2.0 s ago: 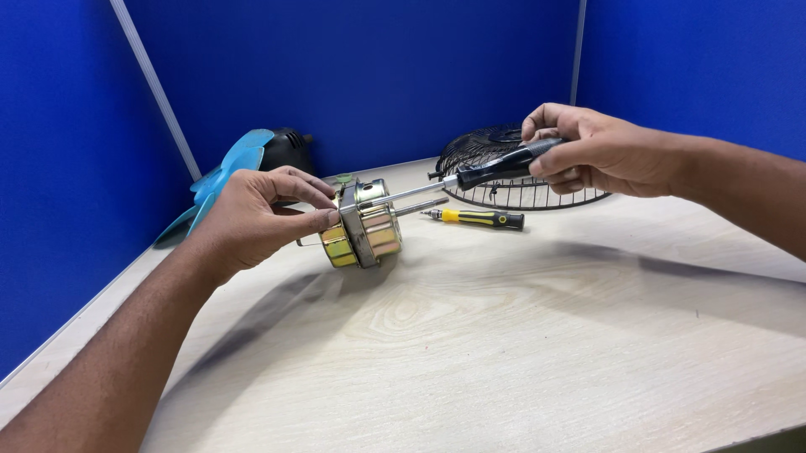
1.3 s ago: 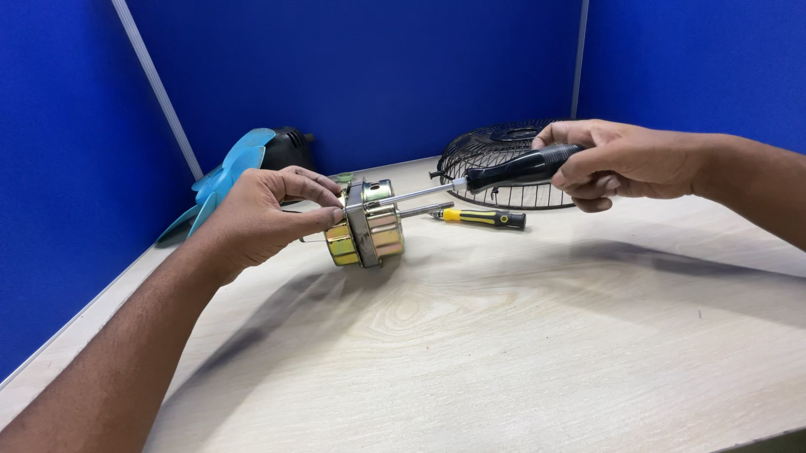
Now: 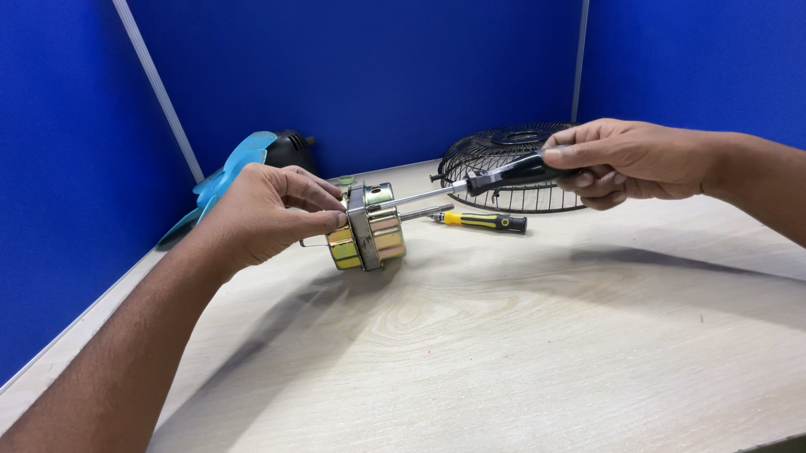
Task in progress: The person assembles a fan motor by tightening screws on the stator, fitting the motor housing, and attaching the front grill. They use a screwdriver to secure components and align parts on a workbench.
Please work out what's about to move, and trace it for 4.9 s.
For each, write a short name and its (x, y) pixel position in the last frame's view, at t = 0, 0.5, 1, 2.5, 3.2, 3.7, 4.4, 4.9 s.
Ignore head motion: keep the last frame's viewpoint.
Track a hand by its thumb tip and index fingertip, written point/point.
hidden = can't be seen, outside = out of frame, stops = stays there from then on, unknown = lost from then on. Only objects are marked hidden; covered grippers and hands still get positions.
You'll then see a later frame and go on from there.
large black-handled screwdriver: (495, 179) (495, 173) (494, 173) (500, 201) (497, 198) (504, 195) (503, 205) (496, 182)
left hand: (343, 222)/(340, 214) (347, 224)/(343, 214) (342, 222)/(342, 212) (365, 223)/(370, 189) (354, 207)/(366, 183) (354, 213)/(353, 214) stops
right hand: (556, 151)/(576, 174) (558, 141)/(571, 166) (551, 160)/(540, 163) (520, 222)/(496, 195) (513, 223)/(490, 192) (510, 213)/(497, 191) (513, 225)/(507, 217) (507, 195)/(491, 172)

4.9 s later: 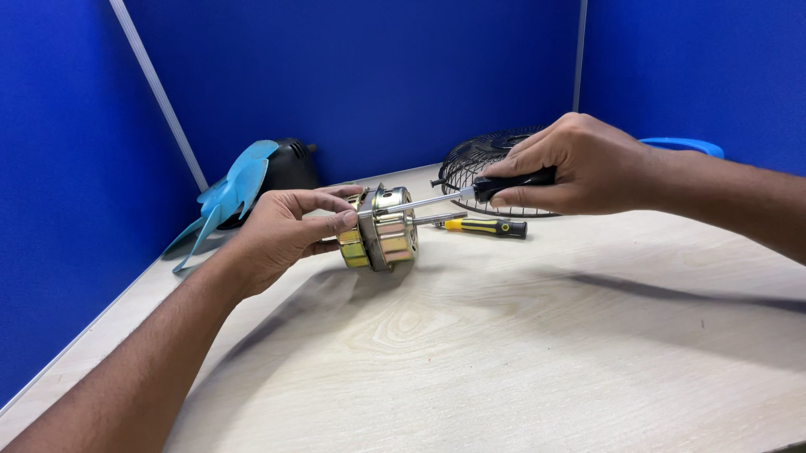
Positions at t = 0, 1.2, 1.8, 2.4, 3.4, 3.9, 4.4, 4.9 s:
brass-colored metal fan motor: (377, 228) (387, 228) (393, 239) stops
large black-handled screwdriver: (494, 187) (519, 179) (528, 201) stops
left hand: (351, 219)/(354, 222) (402, 267)/(372, 196) (374, 239)/(371, 231) (370, 230)/(371, 228) stops
right hand: (506, 200)/(489, 177) (524, 193)/(524, 186) (547, 217)/(533, 199) (552, 209)/(536, 188) stops

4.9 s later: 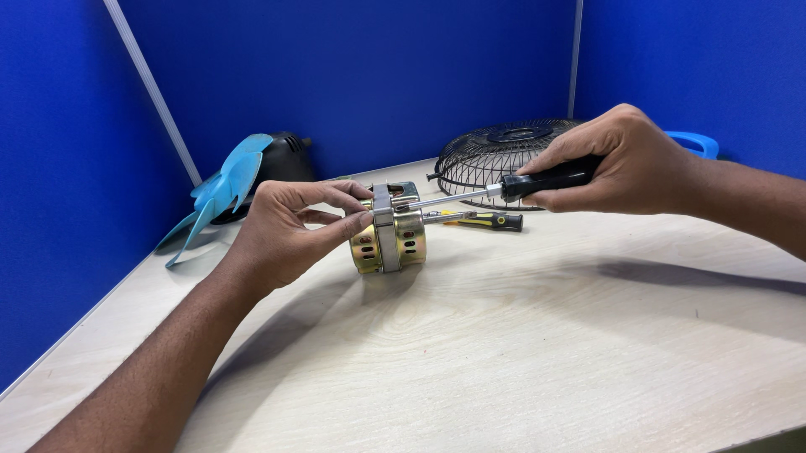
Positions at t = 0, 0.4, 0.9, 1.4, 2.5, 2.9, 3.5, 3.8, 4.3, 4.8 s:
large black-handled screwdriver: (523, 184) (522, 184) (522, 188) (521, 186) (507, 200) (512, 199) (501, 207) hidden hidden hidden
small yellow and black screwdriver: (476, 219) (476, 219) (476, 219) (476, 219) (476, 219) (476, 219) (476, 219) (456, 205) (450, 199) (449, 200)
left hand: (364, 220)/(364, 218) (363, 220)/(363, 217) (361, 220)/(362, 218) (365, 217)/(367, 214) (379, 238)/(392, 196) (384, 238)/(396, 201) (371, 234)/(381, 197) (372, 234)/(379, 192) stops
right hand: (543, 199)/(530, 175) (542, 200)/(529, 176) (532, 207)/(521, 176) (549, 199)/(533, 177) (525, 215)/(500, 192) (518, 207)/(534, 231) (490, 210)/(487, 185) (463, 206)/(480, 214) (456, 216)/(442, 195) (455, 218)/(441, 197)

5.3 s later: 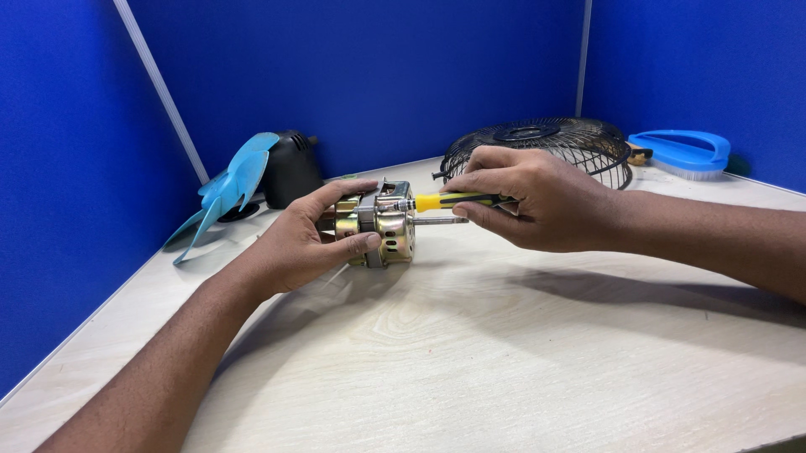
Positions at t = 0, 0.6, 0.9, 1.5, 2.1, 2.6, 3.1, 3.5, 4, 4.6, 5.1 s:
small yellow and black screwdriver: (452, 200) (452, 207) (453, 207) (457, 204) (461, 204) (458, 205) (452, 205) (436, 205) (467, 176) (444, 212) (465, 227)
left hand: (379, 243)/(376, 186) (399, 245)/(395, 180) (399, 252)/(391, 191) (418, 250)/(392, 187) (417, 249)/(368, 179) (414, 246)/(372, 190) (415, 247)/(374, 187) (413, 248)/(373, 184) (409, 243)/(365, 185) (408, 256)/(368, 182) (390, 276)/(356, 180)
right hand: (457, 216)/(445, 194) (450, 225)/(441, 200) (444, 221)/(436, 209) (447, 222)/(435, 205) (441, 221)/(436, 209) (438, 218)/(438, 206) (431, 214)/(438, 217) (424, 210)/(438, 234) (474, 182)/(461, 182) (457, 229)/(441, 211) (470, 247)/(453, 210)

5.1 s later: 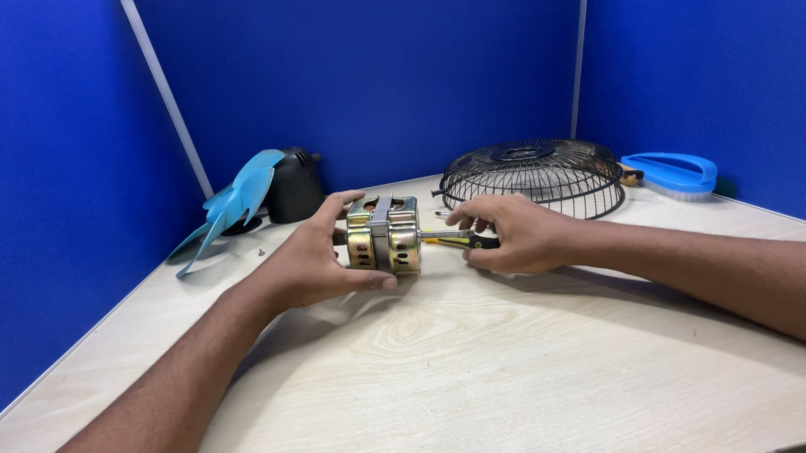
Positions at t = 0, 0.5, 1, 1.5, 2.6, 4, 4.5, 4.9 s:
brass-colored metal fan motor: (383, 235) (384, 237) (384, 237) (386, 234) (385, 232) (413, 241) (440, 204) (446, 204)
small yellow and black screwdriver: (466, 242) (457, 247) (460, 246) hidden (355, 194) stops
black plastic motor housing: (295, 185) (295, 185) (295, 185) (295, 185) (294, 178) (287, 166) (341, 195) (373, 198)
light blue fan blade: (236, 203) (236, 203) (236, 203) (236, 203) (223, 179) (238, 246) stops
left hand: (394, 290)/(361, 195) (392, 280)/(358, 197) (393, 277)/(358, 206) (391, 278)/(361, 212) (312, 185)/(266, 144) (224, 139)/(292, 140) (289, 154)/(329, 168) (331, 157)/(349, 167)
right hand: (471, 262)/(455, 225) (485, 264)/(491, 249) (485, 265)/(513, 271) (463, 254)/(461, 223) (459, 227)/(453, 239) (421, 274)/(425, 230) (439, 251)/(449, 185) (440, 249)/(458, 181)

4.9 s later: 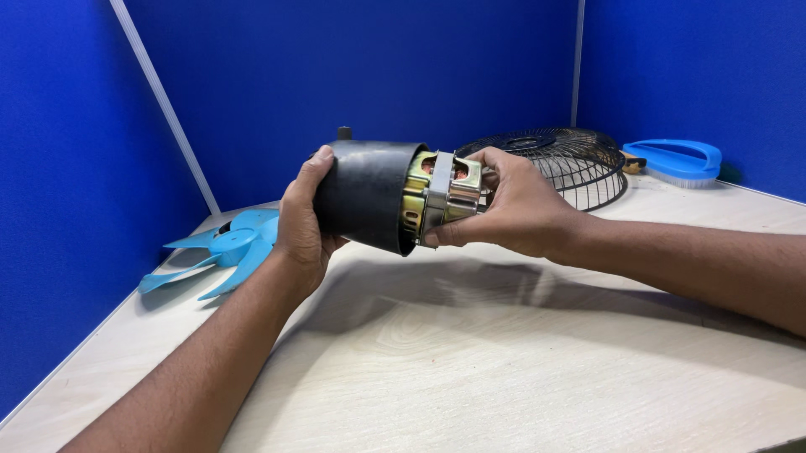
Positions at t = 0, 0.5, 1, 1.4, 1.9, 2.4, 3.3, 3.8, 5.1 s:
brass-colored metal fan motor: (441, 199) (467, 210) (469, 213) hidden hidden hidden hidden (446, 186) hidden
black plastic motor housing: (368, 195) (416, 210) (417, 219) (419, 219) (415, 207) (436, 184) (459, 156) (330, 119) (433, 150)
left hand: (324, 154)/(343, 165) (379, 166)/(372, 186) (381, 174)/(396, 193) (382, 183)/(379, 188) (397, 200)/(377, 170) (428, 212)/(384, 135) (499, 233)/(433, 86) (305, 107)/(259, 77) (317, 237)/(318, 239)
right hand: (436, 244)/(452, 176) (441, 238)/(441, 203) (446, 251)/(439, 217) (444, 242)/(453, 225) (446, 252)/(439, 206) (466, 238)/(443, 187) (453, 259)/(438, 206) (448, 247)/(435, 200) (447, 234)/(445, 192)

